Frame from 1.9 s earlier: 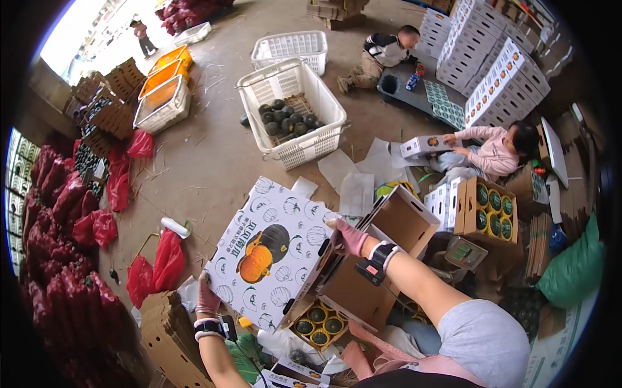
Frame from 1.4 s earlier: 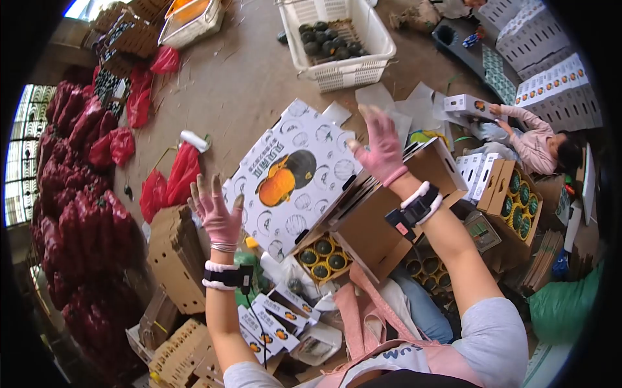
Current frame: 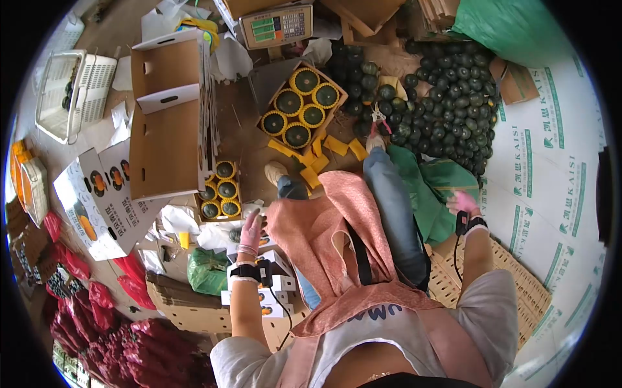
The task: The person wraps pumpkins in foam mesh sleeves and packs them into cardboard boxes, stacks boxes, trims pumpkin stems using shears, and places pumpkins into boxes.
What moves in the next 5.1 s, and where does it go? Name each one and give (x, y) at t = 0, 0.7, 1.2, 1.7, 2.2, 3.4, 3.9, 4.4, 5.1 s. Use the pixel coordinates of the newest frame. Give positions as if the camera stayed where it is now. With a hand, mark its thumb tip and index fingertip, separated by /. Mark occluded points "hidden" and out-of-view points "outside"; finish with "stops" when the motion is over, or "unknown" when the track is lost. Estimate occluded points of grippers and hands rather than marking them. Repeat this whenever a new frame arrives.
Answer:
cardboard tray of six foam-wrapped pumpkins: (302, 108) (302, 108) (302, 108) (302, 108) (302, 108) (246, 195) (216, 207) (209, 185) (209, 185)
left hand: (260, 217)/(262, 211) (273, 239)/(274, 247) (264, 225)/(261, 226) (247, 189)/(243, 185) (283, 153)/(275, 150) (256, 234)/(249, 230) (232, 233)/(229, 232) (251, 172)/(248, 166) (363, 156)/(364, 136)
right hand: (453, 188)/(450, 185) (394, 203)/(392, 206) (369, 180)/(368, 178) (419, 166)/(417, 163) (361, 103)/(362, 95) (275, 175)/(270, 166) (233, 186)/(233, 170) (424, 139)/(421, 139) (420, 226)/(427, 230)

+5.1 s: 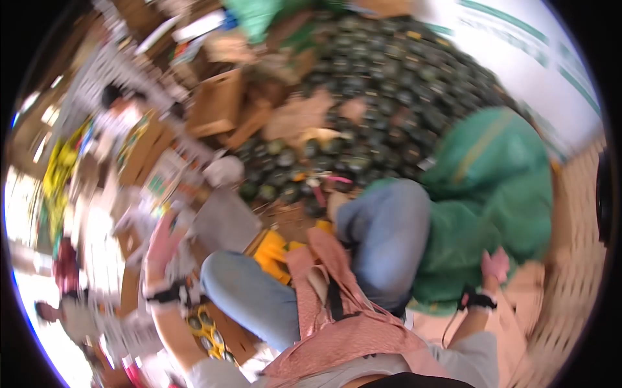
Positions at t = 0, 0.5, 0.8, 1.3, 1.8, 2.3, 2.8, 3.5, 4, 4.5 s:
brown cardboard tray: (216, 102) (216, 102) (216, 102) (216, 118) (224, 233) (228, 224) stops
pink-handled pruning shears: (321, 181) (321, 181) (321, 181) (321, 181) (344, 176) (347, 187) (319, 122) (284, 120) (295, 160) (301, 161)
dark green pumpkin: (313, 147) (313, 147) (313, 147) (313, 147) (313, 147) (313, 146) (299, 151) (261, 160) (268, 162) (278, 169)
pale yellow cloth: (315, 136) (315, 136) (315, 136) (315, 136) (315, 136) (315, 136) (315, 136) (284, 116) (292, 122) (292, 122)
left hand: (183, 230)/(180, 211) (239, 163)/(230, 143) (234, 130)/(213, 119) (215, 127)/(208, 123) (212, 272)/(203, 268) (319, 152)/(306, 139) (289, 143)/(297, 141) (251, 158)/(261, 150) (260, 160)/(261, 153) (264, 161)/(277, 162)
right hand: (484, 252)/(501, 246) (352, 214)/(353, 182) (357, 162)/(356, 152) (334, 183)/(336, 179) (357, 177)/(360, 174) (344, 198)/(345, 198) (326, 132)/(330, 126) (287, 132)/(289, 122) (306, 173)/(305, 157) (315, 166)/(312, 158)

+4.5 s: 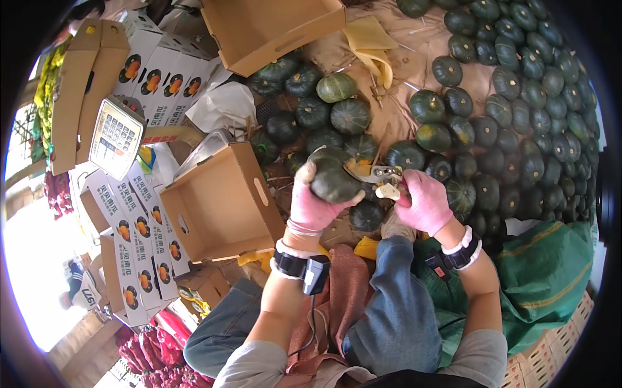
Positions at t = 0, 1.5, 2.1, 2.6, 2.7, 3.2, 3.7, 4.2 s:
pink-handled pruning shears: (383, 178) (367, 107) (492, 203) (509, 98) (509, 95) (493, 76) (470, 89) (485, 93)
dark green pumpkin: (332, 175) (220, 187) stops
green pumpkin with yellowish patch: (427, 106) hidden (218, 239) (239, 213) stops
left hand: (307, 164)/(332, 153) (352, 159)/(353, 155) (199, 243)/(204, 222) (240, 212)/(233, 198) (245, 214)/(231, 200) (207, 210)/(215, 207) (214, 201)/(209, 190) (394, 202)/(371, 155)
right hand: (402, 195)/(405, 179) (384, 134)/(395, 117) (469, 218)/(472, 210) (499, 104)/(504, 110) (499, 103)/(503, 108) (484, 92)/(490, 79) (452, 104)/(454, 91) (465, 118)/(472, 116)

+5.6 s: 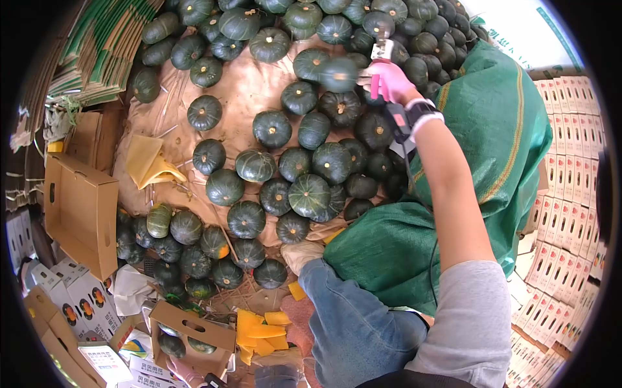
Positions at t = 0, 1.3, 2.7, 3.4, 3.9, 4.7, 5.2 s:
pink-handled pruning shears: (381, 54) (366, 79) (294, 221) (393, 114) (391, 115) (381, 128) (384, 129)
dark green pumpkin: (339, 75) (355, 112) (209, 340) (191, 366) (201, 357) (191, 362) (182, 352)
left hand: (174, 356)/(169, 354) (169, 365)/(162, 360) (211, 348)/(194, 329) (185, 368)/(186, 366) (196, 362)/(194, 353) (194, 359)/(180, 356) (180, 355)/(173, 349)
right hand: (367, 68)/(365, 69) (356, 97)/(353, 91) (308, 244)/(294, 227) (382, 136)/(386, 133) (386, 139)/(389, 128) (383, 153)/(385, 134) (381, 156)/(387, 134)

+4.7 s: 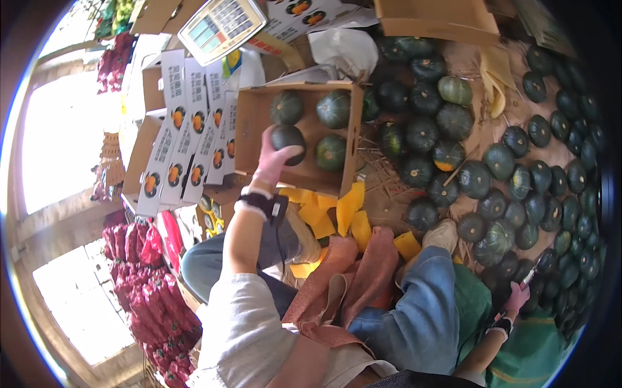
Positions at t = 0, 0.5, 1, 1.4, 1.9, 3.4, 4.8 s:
pink-handled pruning shears: (528, 277) (529, 281) (535, 281) (537, 266) (576, 258) (517, 195) (503, 148)
dark green pumpkin: (288, 144) (319, 135) (323, 165) stops
dark green pumpkin: (500, 161) (500, 161) (500, 161) (500, 161) (501, 166) (475, 177) (236, 144)
small yellow-green pumpkin: (562, 243) (562, 243) (562, 243) (562, 243) (565, 241) (513, 158) hidden
left hand: (299, 148)/(283, 125) (320, 135)/(306, 118) (303, 167)/(305, 155) (426, 187)/(437, 168) (497, 180)/(503, 147) (455, 150)/(482, 157) (249, 139)/(222, 131)
right hand: (513, 283)/(522, 281) (513, 283)/(524, 283) (524, 282)/(525, 286) (530, 267)/(535, 270) (570, 246)/(570, 242) (512, 215)/(532, 190) (498, 162)/(513, 155)

